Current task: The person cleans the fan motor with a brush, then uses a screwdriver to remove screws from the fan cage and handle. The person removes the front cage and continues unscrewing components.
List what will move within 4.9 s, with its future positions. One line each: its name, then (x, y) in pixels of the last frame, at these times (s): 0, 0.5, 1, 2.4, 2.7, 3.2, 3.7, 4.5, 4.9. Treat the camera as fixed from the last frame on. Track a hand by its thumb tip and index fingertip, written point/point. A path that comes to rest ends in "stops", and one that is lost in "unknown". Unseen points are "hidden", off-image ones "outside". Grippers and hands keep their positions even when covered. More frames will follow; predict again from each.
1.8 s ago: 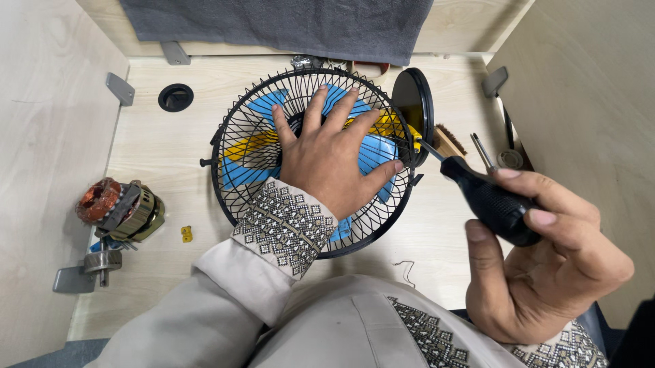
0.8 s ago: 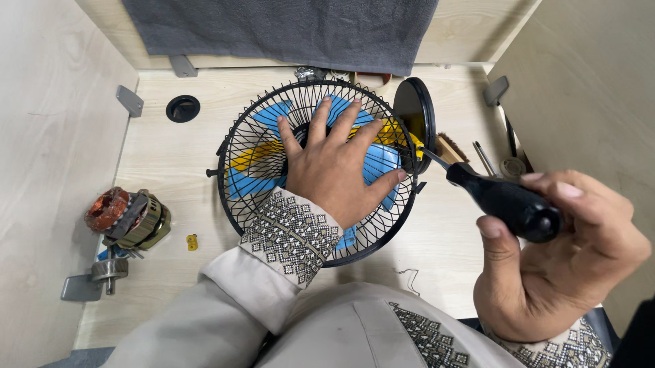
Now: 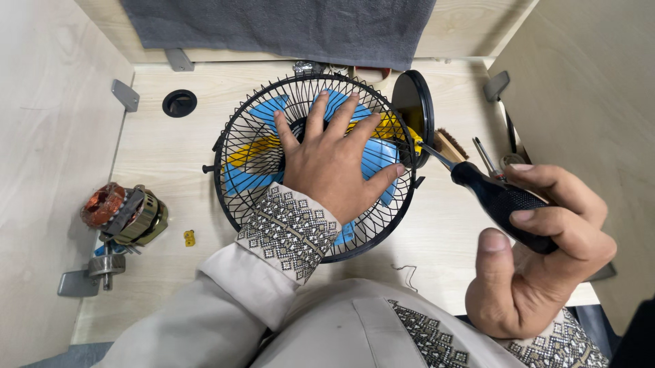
black-handled screwdriver: (489, 194) (483, 197) (498, 220) (481, 213) (483, 213) (479, 215) (476, 224) (478, 218) (478, 218)
right hand: (491, 220)/(532, 212) (483, 222)/(523, 204) (490, 246)/(545, 248) (471, 237)/(522, 241) (472, 238)/(523, 241) (460, 251)/(520, 242) (451, 259)/(500, 240) (457, 254)/(506, 238) (453, 249)/(505, 226)

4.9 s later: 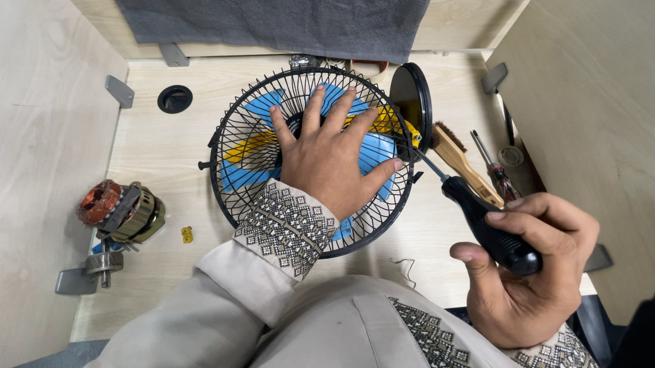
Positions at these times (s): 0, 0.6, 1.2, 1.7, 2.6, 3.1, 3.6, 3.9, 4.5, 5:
black-handled screwdriver: (474, 210) (466, 201) (465, 197) (464, 196) (473, 191) (473, 193) (467, 199) (471, 201) (456, 204) (457, 205)
left hand: (399, 166)/(371, 110) (396, 160)/(368, 102) (398, 161)/(369, 108) (400, 161)/(369, 106) (398, 160)/(370, 107) (398, 160)/(366, 108) (397, 155)/(366, 99) (396, 155)/(365, 100) stops
right hand: (449, 242)/(501, 218) (456, 238)/(486, 228) (456, 237)/(489, 219) (483, 237)/(492, 217) (495, 237)/(511, 209) (472, 223)/(514, 197) (466, 233)/(488, 211) (459, 225)/(492, 209) (468, 218)/(468, 200) (460, 217)/(472, 188)

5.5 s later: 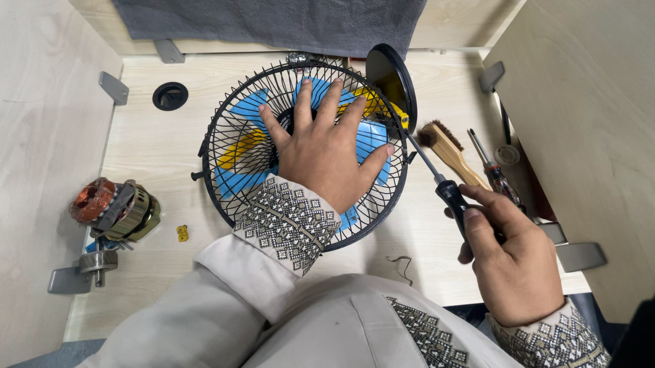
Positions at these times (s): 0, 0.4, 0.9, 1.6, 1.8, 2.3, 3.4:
black-handled screwdriver: (455, 203) (455, 201) (452, 198) (419, 102) (413, 104) (412, 104) (369, 113)
small yellow plastic clip: (403, 119) (403, 119) (403, 119) (397, 119) (393, 115) (394, 119) (324, 133)
left hand: (390, 150)/(358, 97) (388, 150)/(358, 100) (389, 152)/(359, 101) (390, 152)/(359, 101) (391, 151)/(359, 101) (391, 152)/(361, 99) (346, 151)/(342, 111)
right hand: (465, 218)/(464, 192) (468, 214)/(465, 198) (454, 232)/(471, 205) (408, 124)/(412, 123) (405, 121)/(409, 123) (408, 124)/(410, 121) (365, 144)/(364, 139)

